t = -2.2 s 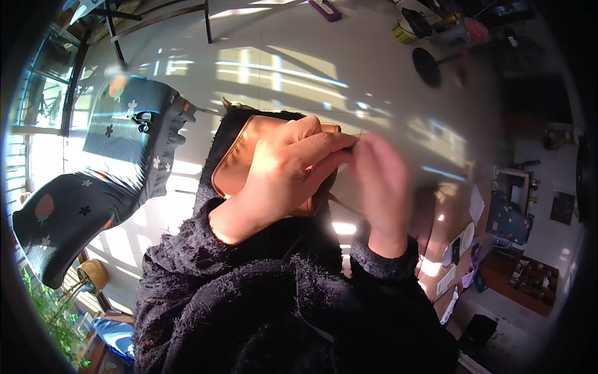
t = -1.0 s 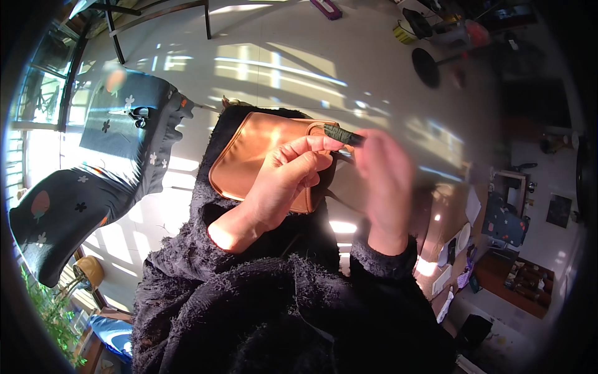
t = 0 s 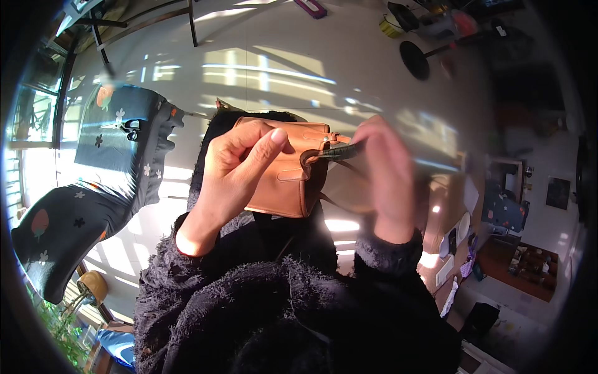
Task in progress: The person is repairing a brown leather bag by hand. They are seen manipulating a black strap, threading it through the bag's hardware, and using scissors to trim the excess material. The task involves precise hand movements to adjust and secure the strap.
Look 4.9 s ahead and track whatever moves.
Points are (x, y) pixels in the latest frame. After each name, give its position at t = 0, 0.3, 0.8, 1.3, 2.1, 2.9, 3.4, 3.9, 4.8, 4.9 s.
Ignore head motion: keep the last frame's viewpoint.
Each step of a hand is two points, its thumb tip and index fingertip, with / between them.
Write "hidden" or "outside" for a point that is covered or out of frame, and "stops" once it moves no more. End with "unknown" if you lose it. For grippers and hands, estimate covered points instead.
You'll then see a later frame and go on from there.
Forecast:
brown leather bag with black-wrapped handle: (285, 170) (258, 139) (242, 152) (240, 150) (236, 163) (271, 135) (272, 134) (269, 154) (264, 163) (266, 164)
left hand: (284, 134)/(292, 156) (330, 168)/(341, 184) (332, 153)/(325, 157) (333, 156)/(328, 150) (327, 149)/(323, 145) (215, 125)/(232, 125) (215, 141)/(209, 130) (205, 124)/(207, 115) (231, 86)/(226, 82) (233, 93)/(226, 89)
right hand: (370, 133)/(355, 140) (365, 143)/(345, 146) (395, 129)/(368, 122) (354, 125)/(343, 127) (353, 128)/(341, 121) (255, 161)/(257, 149) (235, 169)/(245, 171) (319, 113)/(329, 90) (315, 112)/(295, 125) (314, 112)/(293, 125)

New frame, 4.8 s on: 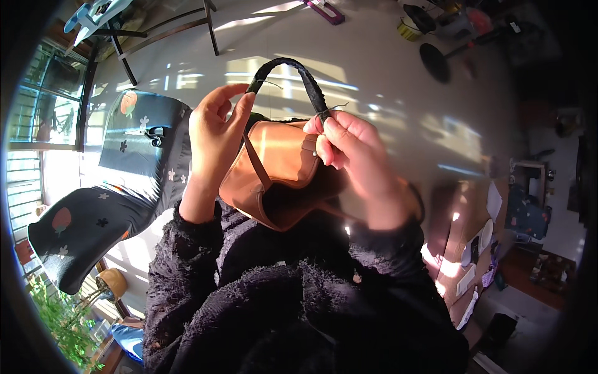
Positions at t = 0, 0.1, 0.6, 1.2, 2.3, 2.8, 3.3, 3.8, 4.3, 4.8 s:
brown leather bag with black-wrapped handle: (280, 170) (281, 172) (289, 196) (284, 187) (288, 203) (285, 205) (284, 186) (280, 187) (280, 183) (292, 195)
thin green thread with needle: (335, 108) (333, 109) (316, 121) (309, 122) (323, 126) (318, 130) (301, 121) (302, 123) (295, 116) (314, 112)
left hand: (248, 97)/(244, 93) (249, 104)/(242, 100) (306, 124)/(304, 129) (289, 107)/(294, 120) (315, 145)/(307, 149) (314, 144)/(309, 152) (288, 110)/(291, 123) (286, 101)/(296, 113) (278, 100)/(290, 113) (310, 129)/(315, 122)
right hand: (328, 121)/(309, 134) (327, 120)/(308, 134) (325, 129)/(318, 127) (321, 128)/(314, 130) (340, 117)/(325, 118) (326, 129)/(313, 127) (318, 129)/(308, 134) (314, 128)/(303, 139) (315, 127)/(306, 130) (319, 120)/(313, 118)

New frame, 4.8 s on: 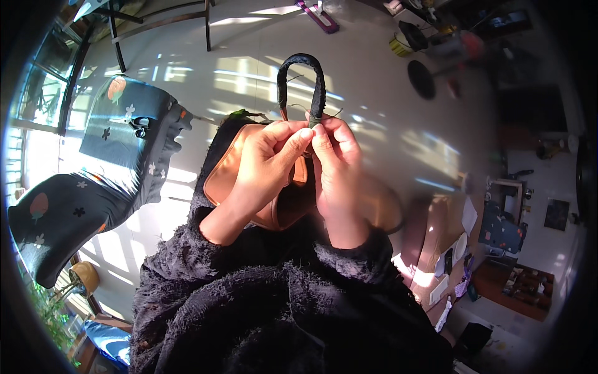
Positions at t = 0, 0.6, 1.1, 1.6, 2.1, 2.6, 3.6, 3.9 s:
brown leather bag with black-wrapped handle: (284, 198) (285, 181) (281, 181) (275, 171) (251, 177) (263, 212) (270, 191) (269, 190)
thin green thread with needle: (313, 119) (325, 117) (305, 113) (297, 104) (262, 144) (304, 185) (319, 142) (321, 128)
left hand: (308, 134)/(312, 128) (293, 120)/(299, 131) (288, 117)/(293, 129) (275, 98)/(280, 114) (243, 132)/(235, 151) (290, 183)/(282, 188) (305, 136)/(305, 143) (299, 128)/(302, 135)
right hand: (318, 127)/(311, 124) (350, 119)/(346, 119) (323, 122)/(313, 118) (348, 124)/(337, 125) (427, 158)/(413, 141) (331, 147)/(327, 141) (361, 126)/(351, 115) (356, 167)/(362, 154)

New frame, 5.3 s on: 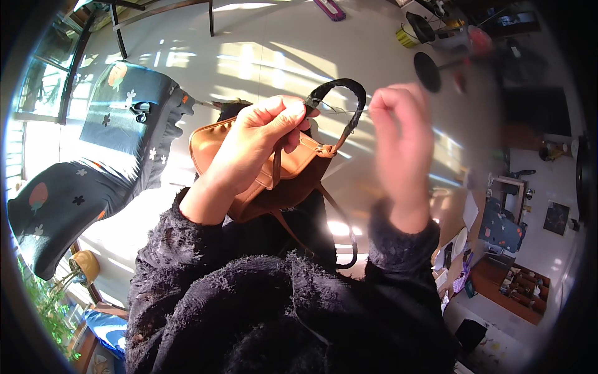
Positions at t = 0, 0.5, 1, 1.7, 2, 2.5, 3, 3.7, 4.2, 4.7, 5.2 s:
brown leather bag with black-wrapped handle: (278, 176) (275, 179) (274, 182) (273, 186) (273, 188) (273, 190) (274, 191) (273, 184) (272, 177) (222, 154) (258, 177)
thin green thread with needle: (342, 110) (337, 111) (334, 115) (328, 127) (326, 129) (320, 135) (318, 139) (315, 116) (310, 109) (298, 106) (287, 103)
left hand: (301, 106)/(311, 117) (305, 114)/(320, 127) (301, 122)/(315, 134) (302, 128)/(313, 140) (302, 128)/(319, 142) (301, 133)/(317, 148) (301, 131)/(313, 144) (285, 123)/(297, 128) (271, 116)/(285, 119) (273, 116)/(289, 122) (258, 113)/(276, 116)
right hand: (374, 102)/(379, 105) (367, 99)/(369, 100) (358, 102)/(365, 102) (351, 112)/(356, 110) (345, 117)/(352, 113) (339, 124)/(344, 120) (330, 129)/(336, 126) (330, 126)/(338, 127) (341, 120)/(346, 118) (321, 117)/(326, 114) (326, 118)/(326, 109)

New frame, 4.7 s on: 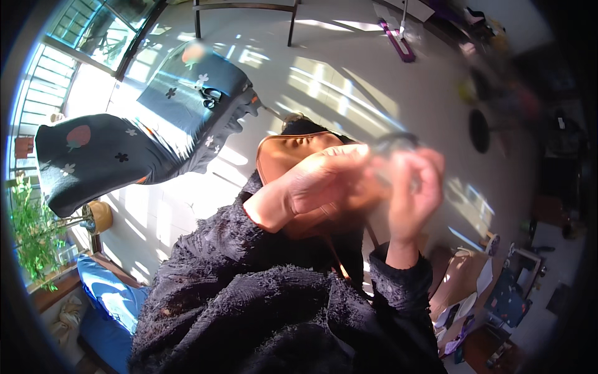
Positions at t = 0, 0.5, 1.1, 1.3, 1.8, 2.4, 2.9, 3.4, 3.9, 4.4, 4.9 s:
brown leather bag with black-wrapped handle: (304, 168) (332, 198) (314, 187) (295, 172) (285, 183) (274, 181) (307, 165) (326, 190) (331, 196) (328, 197) (324, 198)
black-handled scissors: (206, 93) (206, 93) (206, 93) (206, 93) (205, 94) (210, 102) (319, 38) (382, 190) (373, 199) (374, 194) (358, 181)
left hand: (359, 148)/(371, 158) (347, 142)/(362, 150) (314, 148)/(326, 154) (311, 167)/(319, 172) (310, 174)/(314, 171) (302, 163)/(306, 163) (293, 146)/(302, 147) (319, 145)/(331, 149) (325, 149)/(337, 156) (319, 149)/(331, 155) (320, 146)/(332, 153)
right hand: (399, 161)/(404, 160) (402, 162)/(404, 155) (369, 101)/(370, 84) (231, 95)/(232, 85) (220, 106)/(218, 101) (218, 115)/(221, 108) (340, 67)/(343, 74) (377, 248)/(386, 229) (366, 244)/(377, 225) (367, 232)/(374, 218) (353, 231)/(369, 213)

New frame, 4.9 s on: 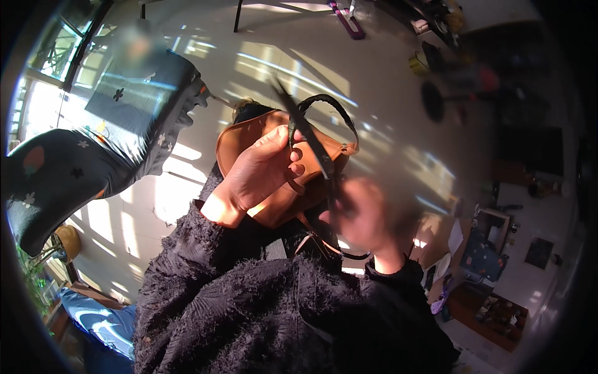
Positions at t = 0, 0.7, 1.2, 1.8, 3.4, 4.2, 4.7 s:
brown leather bag with black-wrapped handle: (292, 182) (295, 167) (299, 166) (297, 166) (298, 164) (308, 155) (308, 161)
black-handled scissors: (324, 161) (339, 155) (331, 159) (322, 150) (348, 151) (281, 152) (284, 156)
left hand: (282, 130)/(295, 136) (275, 123)/(292, 118) (273, 118)/(292, 126) (269, 122)/(285, 133) (268, 122)/(283, 131) (277, 128)/(296, 126) (281, 129)/(303, 135)
right hand: (324, 213)/(338, 193) (318, 200)/(334, 187) (321, 209)/(333, 192) (321, 202)/(339, 180) (329, 207)/(342, 192) (310, 201)/(311, 174) (322, 134)/(318, 129)

